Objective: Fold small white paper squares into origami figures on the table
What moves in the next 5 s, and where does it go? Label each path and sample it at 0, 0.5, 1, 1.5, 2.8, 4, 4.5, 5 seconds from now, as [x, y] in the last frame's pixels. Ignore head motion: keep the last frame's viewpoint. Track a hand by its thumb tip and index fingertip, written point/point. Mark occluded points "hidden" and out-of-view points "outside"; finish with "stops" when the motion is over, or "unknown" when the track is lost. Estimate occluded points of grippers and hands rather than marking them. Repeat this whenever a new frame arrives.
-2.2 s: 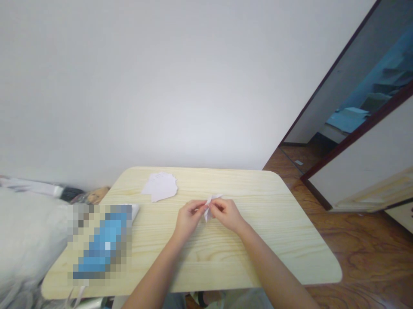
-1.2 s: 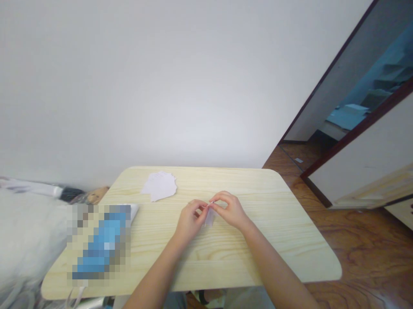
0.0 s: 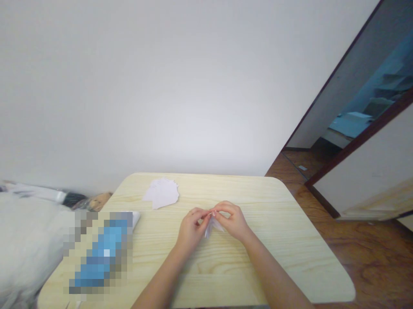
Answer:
right hand: [214, 213]/[211, 214] [223, 204]/[213, 207] [214, 213]/[212, 214] [215, 211]/[212, 209] [218, 215]/[214, 213] stops

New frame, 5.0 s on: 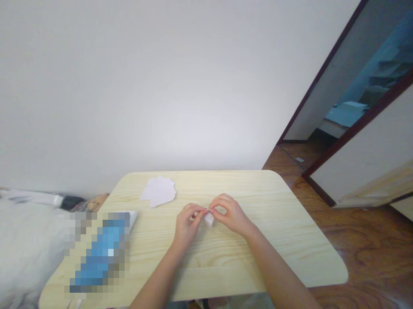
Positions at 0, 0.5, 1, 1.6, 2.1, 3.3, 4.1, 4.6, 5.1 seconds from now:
folded white origami paper: [209, 217] [208, 218] [202, 209] [203, 206] [207, 202] [210, 220] stops
left hand: [206, 211]/[207, 213] [206, 210]/[207, 213] [197, 205]/[198, 206] [199, 205]/[196, 202] [204, 209]/[206, 203] [207, 213]/[207, 213] stops

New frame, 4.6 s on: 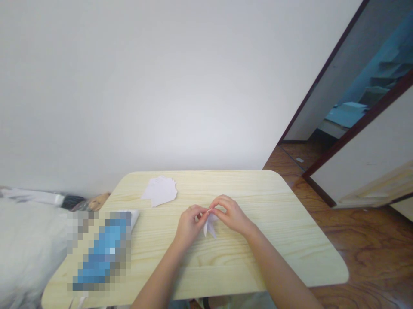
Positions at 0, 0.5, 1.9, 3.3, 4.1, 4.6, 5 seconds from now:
folded white origami paper: [210, 222] [211, 221] [210, 207] [208, 204] [209, 201] [210, 204] [210, 205]
left hand: [209, 213]/[211, 214] [209, 213]/[210, 214] [207, 213]/[210, 209] [208, 214]/[211, 212] [202, 208]/[206, 207] stops
right hand: [212, 210]/[211, 211] [212, 208]/[209, 205] [213, 209]/[215, 209] [212, 212]/[213, 211] [213, 208]/[209, 201] [212, 207]/[209, 206] [212, 207]/[214, 204]

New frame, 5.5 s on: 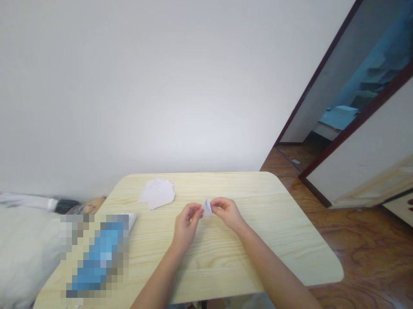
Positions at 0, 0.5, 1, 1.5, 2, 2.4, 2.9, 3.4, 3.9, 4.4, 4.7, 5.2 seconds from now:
left hand: [201, 211]/[200, 206] [202, 211]/[200, 207] [202, 210]/[201, 204] [202, 210]/[202, 209] [203, 211]/[204, 210] [205, 213]/[206, 211] [207, 214]/[206, 216] [207, 213]/[207, 214] [203, 208]/[204, 209] [204, 210]/[204, 210] [202, 209]/[198, 204] [203, 210]/[199, 209]

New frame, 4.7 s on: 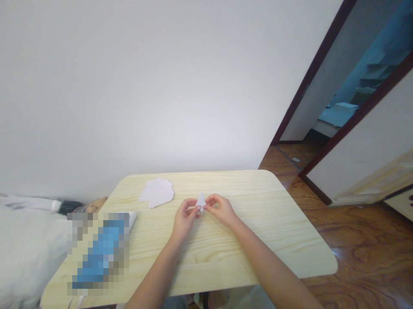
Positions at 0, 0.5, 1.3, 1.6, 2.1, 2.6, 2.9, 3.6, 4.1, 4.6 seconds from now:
folded white origami paper: [201, 202] [202, 202] [202, 205] [203, 209] [204, 215] [204, 214] [206, 214] [205, 215] stops
left hand: [200, 206]/[197, 202] [201, 208]/[197, 206] [201, 207]/[200, 205] [201, 208]/[199, 203] [199, 214]/[207, 207] [200, 218]/[207, 210] [203, 217]/[207, 211] [201, 217]/[206, 213] [202, 215]/[203, 213] [200, 213]/[200, 212]
right hand: [205, 206]/[206, 203] [205, 206]/[206, 202] [206, 204]/[206, 203] [206, 207]/[205, 209] [206, 210]/[206, 211] [211, 217]/[206, 214] [209, 217]/[208, 214] [208, 215]/[207, 213] [208, 209]/[209, 210] [206, 212]/[207, 212]

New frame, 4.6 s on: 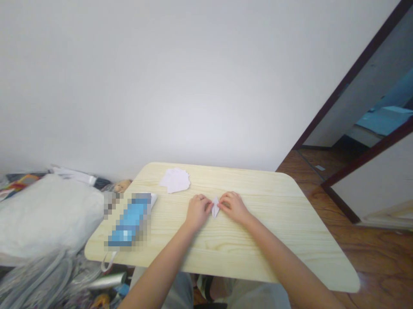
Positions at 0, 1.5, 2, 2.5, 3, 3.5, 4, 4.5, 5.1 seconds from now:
left hand: [213, 204]/[213, 204] [216, 210]/[220, 200] [210, 214]/[220, 200] [208, 212]/[221, 200] [212, 218]/[219, 204] [215, 221]/[217, 206] [216, 210]/[219, 206] [218, 207]/[219, 209] [217, 205]/[217, 206]
right hand: [219, 205]/[220, 205] [223, 206]/[219, 205] [226, 216]/[218, 209] [227, 220]/[217, 212] [241, 223]/[229, 212] [230, 216]/[224, 209] [222, 209]/[222, 209] [224, 208]/[225, 208] [224, 205]/[225, 206]

